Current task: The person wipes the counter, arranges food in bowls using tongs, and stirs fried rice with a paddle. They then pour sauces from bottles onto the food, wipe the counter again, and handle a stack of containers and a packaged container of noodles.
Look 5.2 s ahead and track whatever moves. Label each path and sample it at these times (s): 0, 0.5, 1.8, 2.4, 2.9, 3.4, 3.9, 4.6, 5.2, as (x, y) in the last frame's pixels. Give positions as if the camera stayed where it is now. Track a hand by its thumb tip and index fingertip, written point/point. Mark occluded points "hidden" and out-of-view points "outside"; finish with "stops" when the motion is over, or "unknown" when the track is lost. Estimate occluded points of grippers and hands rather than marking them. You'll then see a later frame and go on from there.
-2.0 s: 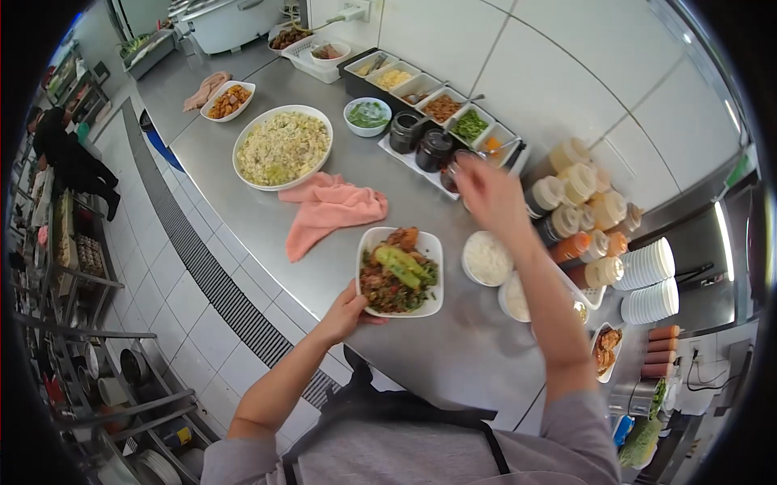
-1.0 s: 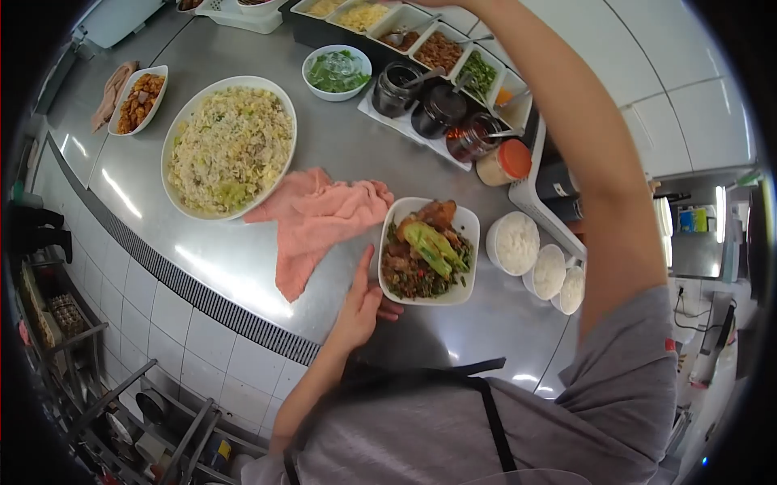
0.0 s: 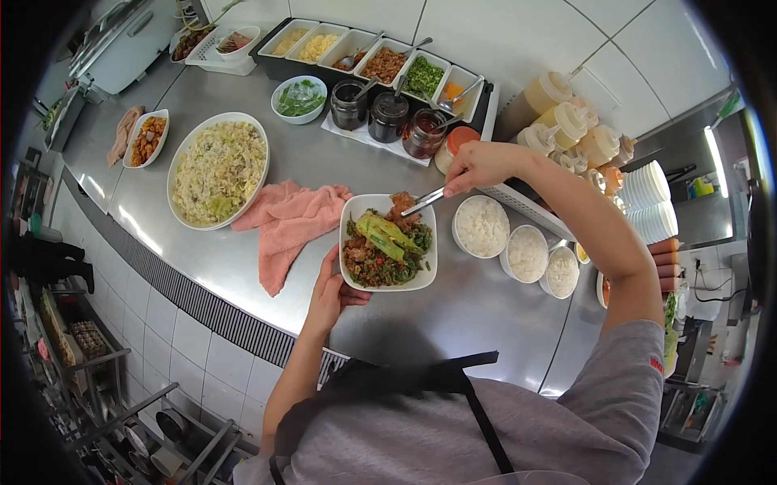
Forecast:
square white bowl of meat and greens: (387, 242) (387, 244) (374, 245) (355, 293) (502, 326) (617, 349) (632, 299) stops
small metal tongs: (422, 201) (414, 190) (305, 42) stops
pink cloth: (291, 223) (291, 223) (304, 209) (370, 220) (355, 190) (359, 250) stops
small bowl of white rice: (526, 253) (526, 253) (526, 253) (526, 253) (526, 253) (526, 253) (526, 253) (527, 253) (576, 315)
small bowl of white rice: (560, 272) (560, 272) (560, 272) (560, 272) (560, 272) (560, 272) (560, 272) (561, 273) (612, 345)
left hand: (339, 276)/(339, 246) (339, 276)/(341, 246) (314, 211)/(310, 202) (353, 211)/(371, 206) (388, 189)/(395, 164) (392, 272)/(411, 254) (511, 416)/(518, 411) (536, 293)/(511, 258) (573, 341)/(586, 297)
right hand: (447, 196)/(453, 188) (433, 183)/(439, 174) (437, 239)/(438, 228) (415, 291)/(395, 278) (530, 356)/(524, 336) (610, 373)/(608, 364) (642, 319)/(638, 317) (554, 299)/(600, 279) (602, 357)/(627, 358)

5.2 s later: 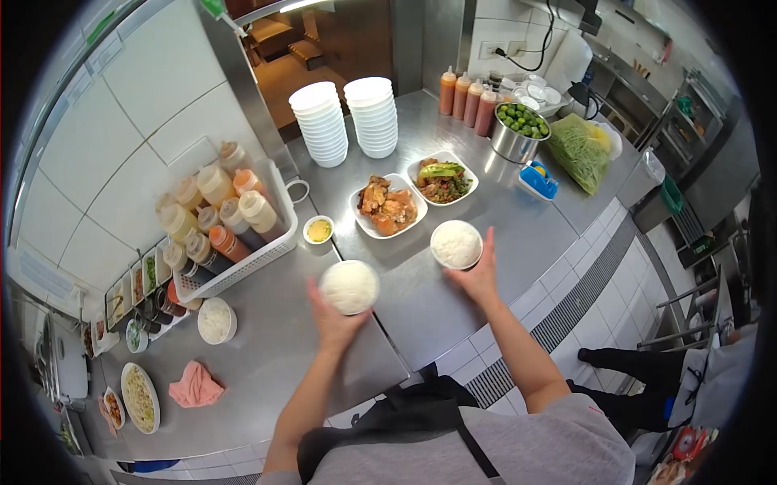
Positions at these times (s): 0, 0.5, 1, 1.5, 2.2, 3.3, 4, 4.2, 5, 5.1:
small bowl of white rice: (216, 321) (216, 321) (215, 319) (375, 276) (391, 268) (391, 268) hidden hidden hidden hidden
small bowl of white rice: (348, 287) (434, 238) (434, 238) (434, 238) (434, 238) (434, 238) hidden hidden hidden hidden
small bowl of white rice: (456, 245) (479, 211) (479, 211) (479, 211) (479, 211) (479, 211) hidden hidden hidden hidden
stack of white bowls: (371, 118) (371, 118) (371, 118) (371, 118) (371, 118) (356, 152) (166, 474) (133, 452) (79, 381) (80, 377)
left hand: (368, 309)/(310, 279) (371, 310)/(312, 290) (234, 332)/(182, 331) (391, 303)/(336, 265) (345, 135)/(351, 155) (296, 168)/(296, 196) (152, 481)/(169, 473) (120, 461)/(137, 455) (79, 382)/(86, 377) (82, 377)/(89, 374)
right hand: (447, 272)/(490, 231) (424, 266)/(440, 232) (298, 374)/(278, 360) (476, 321)/(480, 302) (385, 70)/(388, 80) (398, 131)/(360, 133) (156, 476)/(148, 454) (128, 452)/(126, 430) (72, 385)/(76, 377) (72, 381)/(77, 373)

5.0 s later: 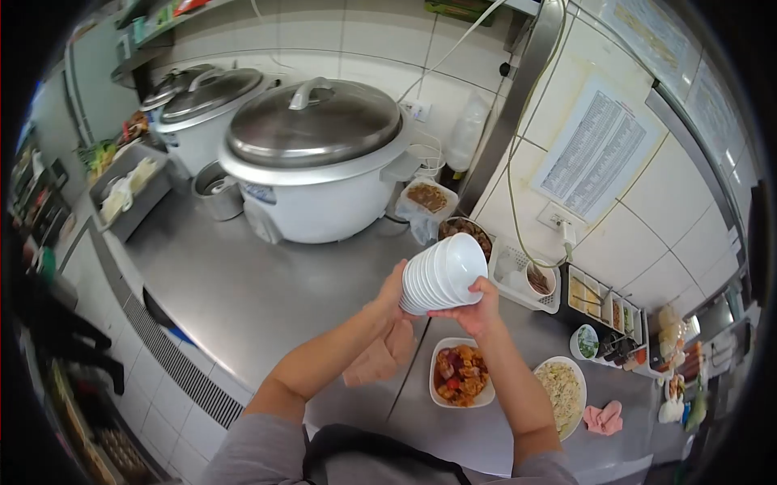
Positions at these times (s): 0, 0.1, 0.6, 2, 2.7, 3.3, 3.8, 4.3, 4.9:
stack of white bowls: (442, 275) (447, 273) (457, 263) (457, 268) (421, 231) (433, 196) (449, 167) stops
plastic-wrapped container of noodles: (426, 199) (426, 199) (428, 199) (373, 261) (283, 278) stops
left hand: (403, 260)/(425, 272) (409, 256)/(425, 270) (430, 216)/(432, 226) (348, 271)/(351, 277) (288, 296)/(261, 281) (432, 237)/(398, 216) (436, 212)/(427, 195) (427, 261)/(428, 246) outside
right hand: (474, 287)/(449, 267) (474, 280)/(454, 263) (478, 266)/(471, 267) (480, 269)/(468, 266) (443, 226)/(438, 227) (435, 207)/(437, 195) (453, 155)/(448, 148) (470, 262)/(468, 251) (585, 484)/(588, 477)

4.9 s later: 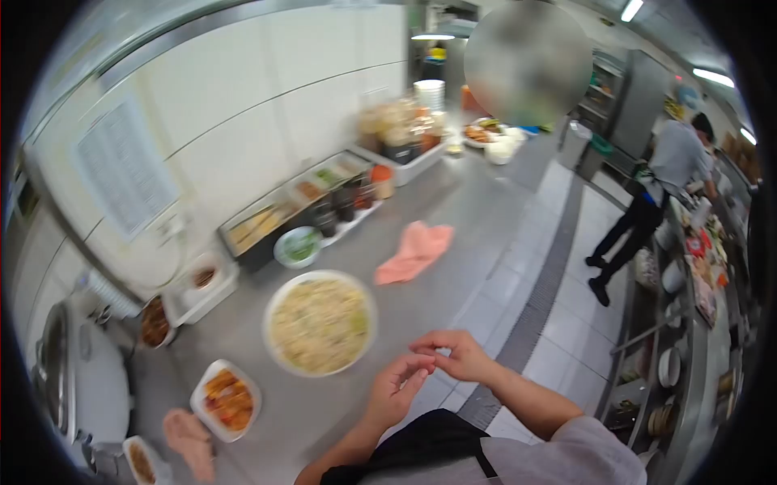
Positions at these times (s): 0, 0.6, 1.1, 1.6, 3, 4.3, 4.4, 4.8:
stack of white bowls: (429, 96) (429, 96) (429, 96) (427, 102) (507, 187) (137, 387) (135, 379) (119, 371)
left hand: (423, 372)/(430, 360) (544, 217)/(543, 213) (464, 113)/(458, 119) (419, 112)/(418, 119) (515, 223)/(496, 230) (133, 409)/(145, 399) (135, 405)/(147, 395) (119, 395)/(127, 391)
right hand: (426, 356)/(416, 348) (572, 208)/(568, 205) (472, 76)/(472, 80) (436, 91)/(430, 98) (510, 152)/(490, 165) (122, 384)/(123, 377) (117, 380)/(120, 375) (101, 356)/(113, 354)

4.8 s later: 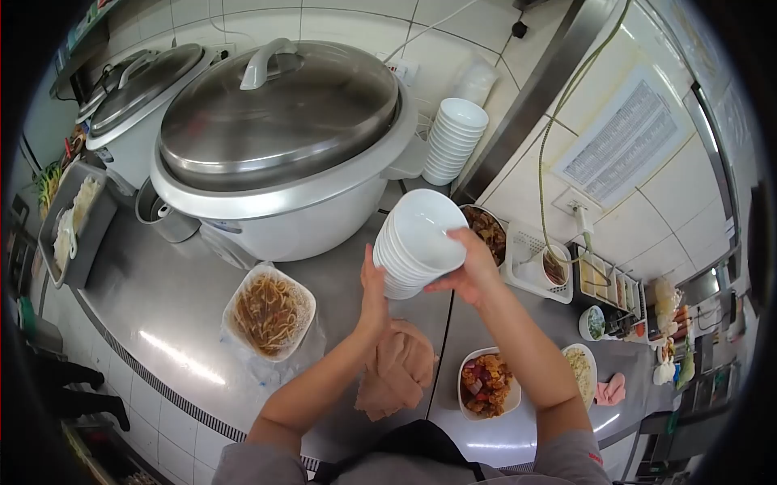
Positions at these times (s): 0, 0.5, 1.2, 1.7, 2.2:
stack of white bowls: (418, 242) (448, 176) (449, 163) stops
plastic-wrapped container of noodles: (270, 313) (270, 313) (270, 313) (268, 314) (334, 392)
left hand: (388, 265)/(371, 249) (447, 220)/(402, 191) (452, 392)/(465, 370) (246, 381)/(256, 365) (279, 386)/(314, 369)
right hand: (454, 229)/(442, 228) (461, 188)/(456, 170) (422, 218)/(420, 202) (303, 318)/(294, 306) (383, 418)/(372, 389)

